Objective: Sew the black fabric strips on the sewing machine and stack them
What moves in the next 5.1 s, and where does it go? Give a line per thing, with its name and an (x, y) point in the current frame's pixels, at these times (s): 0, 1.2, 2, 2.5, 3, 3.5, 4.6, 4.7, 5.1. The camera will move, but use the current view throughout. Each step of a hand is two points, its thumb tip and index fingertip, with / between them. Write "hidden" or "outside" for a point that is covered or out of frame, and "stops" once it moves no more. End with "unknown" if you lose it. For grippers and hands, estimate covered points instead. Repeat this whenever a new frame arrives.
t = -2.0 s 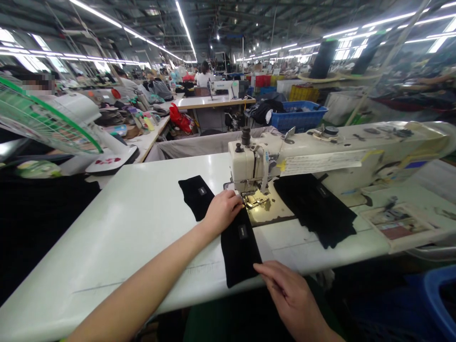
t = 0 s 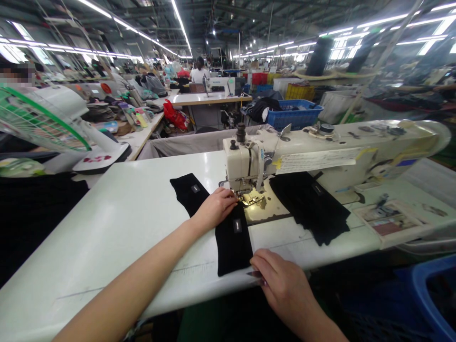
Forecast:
black fabric strip with label: (234, 238) (233, 230) (230, 210) (227, 198) (223, 189) (220, 182) (207, 184) (199, 186) (183, 194)
black fabric strip with label: hidden hidden hidden hidden (309, 199) (309, 205) hidden hidden (260, 232)
purple thread snips: (257, 276) (260, 288) (253, 250) (293, 232) (330, 218) (331, 220) hidden hidden (307, 275)
left hand: (237, 203)/(239, 205) (243, 281)/(254, 268) (243, 249)/(249, 243) (241, 231)/(248, 227) (238, 217)/(243, 216) (236, 207)/(241, 207) (220, 215)/(223, 200) (209, 218)/(213, 204) (224, 219)/(240, 248)
right hand: (270, 276)/(252, 269) (269, 279)/(250, 264) (262, 251)/(247, 238) (290, 223)/(282, 214) (323, 212)/(320, 211) (328, 216)/(323, 212) unknown

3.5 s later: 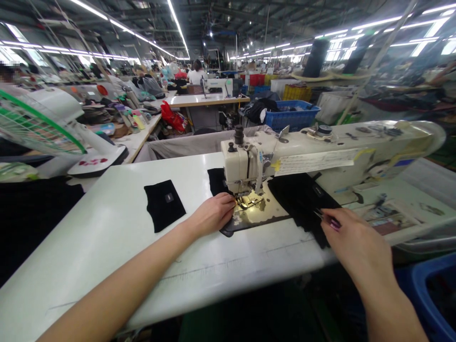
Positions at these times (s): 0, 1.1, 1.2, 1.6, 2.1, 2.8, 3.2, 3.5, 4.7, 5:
black fabric strip with label: (219, 184) (205, 187) (197, 189) (181, 197) stops
black fabric strip with label: (308, 206) hidden hidden (260, 236) (231, 260) (234, 256) (235, 254) (235, 251) (234, 246) (236, 247)
purple thread snips: (331, 221) hidden hidden (308, 281) (281, 275) (274, 282) (278, 292) (271, 295) (259, 279) (263, 295)
left hand: (235, 210)/(240, 209) (218, 218)/(222, 203) (208, 222)/(212, 207) (223, 223)/(239, 251) (228, 237)/(234, 222) (236, 208)/(236, 210) (238, 210)/(235, 213) (237, 211)/(239, 211) (236, 207)/(238, 208) (239, 232)/(243, 229)

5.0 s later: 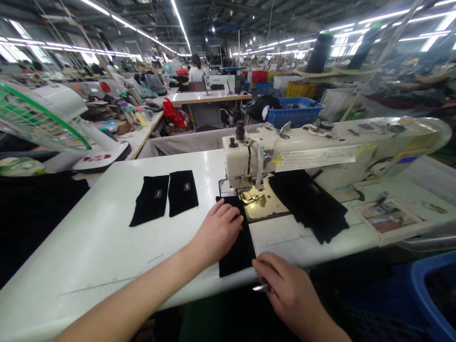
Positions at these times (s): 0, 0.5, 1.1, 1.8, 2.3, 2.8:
black fabric strip with label: (236, 241) (233, 226) (232, 219) (229, 205) (226, 196) (223, 188)
purple thread snips: (261, 287) (263, 286) (258, 268) (253, 246) (302, 222) (326, 213)
left hand: (239, 227)/(243, 224) (243, 276)/(253, 262) (245, 268)/(253, 257) (243, 245)/(248, 238) (239, 231)/(246, 224) (238, 219)/(243, 215)
right hand: (276, 281)/(253, 267) (275, 281)/(251, 264) (268, 269)/(249, 257) (262, 248)/(246, 236) (298, 216)/(292, 207) (318, 205)/(315, 204)

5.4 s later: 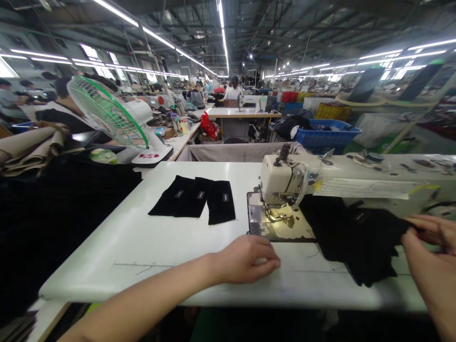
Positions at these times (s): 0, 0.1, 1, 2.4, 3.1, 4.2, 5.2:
black fabric strip with label: hidden (373, 231) (299, 265) (268, 254) (264, 254) (263, 248) (262, 244)
purple thread snips: hidden outside (359, 300) (311, 285) (293, 303) (287, 292) (286, 293)
left hand: (280, 264)/(284, 267) (297, 274)/(307, 272) (301, 236)/(295, 233) (268, 213)/(270, 215) (267, 217)/(264, 221) (267, 215)/(266, 216) (264, 212)/(266, 213)

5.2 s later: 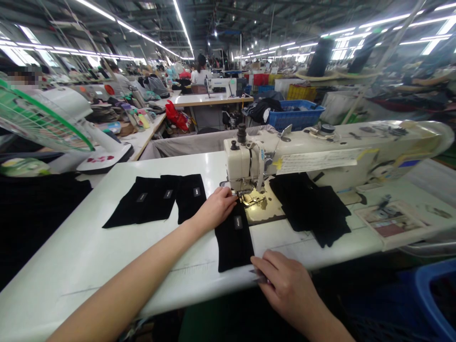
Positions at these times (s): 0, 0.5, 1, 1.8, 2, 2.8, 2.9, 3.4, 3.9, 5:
black fabric strip with label: (233, 236) (234, 226) (231, 209) (228, 198) (227, 195) (222, 184) (222, 183) (219, 180) (219, 179) (207, 185)
black fabric strip with label: (326, 215) (326, 215) (326, 215) (326, 215) (326, 215) (338, 219) (347, 217) (360, 216) (367, 216) (314, 288)
purple thread snips: (259, 276) (256, 264) (255, 252) (252, 236) (274, 219) (373, 222) (385, 229) (390, 234) (400, 240) (392, 285)
left hand: (235, 202)/(237, 202) (234, 205)/(237, 205) (241, 250)/(247, 241) (241, 234)/(246, 229) (240, 230)/(245, 225) (238, 215)/(242, 211) (237, 213)/(242, 210) (236, 208)/(241, 205) (235, 208)/(241, 204) (271, 267)/(280, 242)
right hand: (268, 274)/(251, 263) (265, 262)/(250, 251) (262, 253)/(247, 241) (258, 234)/(247, 227) (279, 220)/(267, 207) (358, 207)/(351, 202) (367, 210)/(357, 203) (373, 212)/(364, 208) (372, 220)/(367, 217) (346, 270)/(338, 256)

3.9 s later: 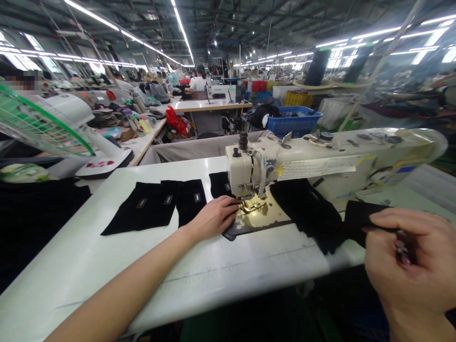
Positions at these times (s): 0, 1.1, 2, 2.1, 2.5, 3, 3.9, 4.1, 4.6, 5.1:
black fabric strip with label: (191, 201) (191, 201) (191, 201) (191, 201) (191, 201) (191, 201) (191, 201) (180, 197) (163, 209) (163, 209)
black fabric strip with label: (221, 185) (210, 192) (210, 192) (210, 192) (210, 192) (210, 192) (210, 192) (211, 187) (196, 192) (196, 192)
black fabric strip with label: (369, 222) (319, 298) (241, 258) (241, 257) (239, 254) (238, 250) (236, 246) (236, 243) (233, 232) (234, 230)
purple thread snips: (403, 248) (398, 295) (283, 282) (280, 287) (277, 289) (273, 290) (266, 284) (268, 284) (265, 296) (264, 291)
left hand: (236, 214)/(243, 210) (275, 276)/(283, 249) (238, 210)/(239, 214) (240, 211)/(240, 212) (240, 215)/(238, 220) (239, 212)/(239, 214) (232, 205)/(237, 202) (205, 201)/(208, 191) (254, 274)/(259, 269) (251, 286)/(258, 273)
right hand: (374, 227)/(369, 224) (352, 279)/(344, 265) (263, 277)/(262, 274) (260, 281)/(260, 287) (272, 284)/(256, 278) (272, 284)/(258, 278) (272, 282)/(257, 280) (271, 281)/(257, 279) (276, 292)/(255, 275) (275, 290)/(253, 272)

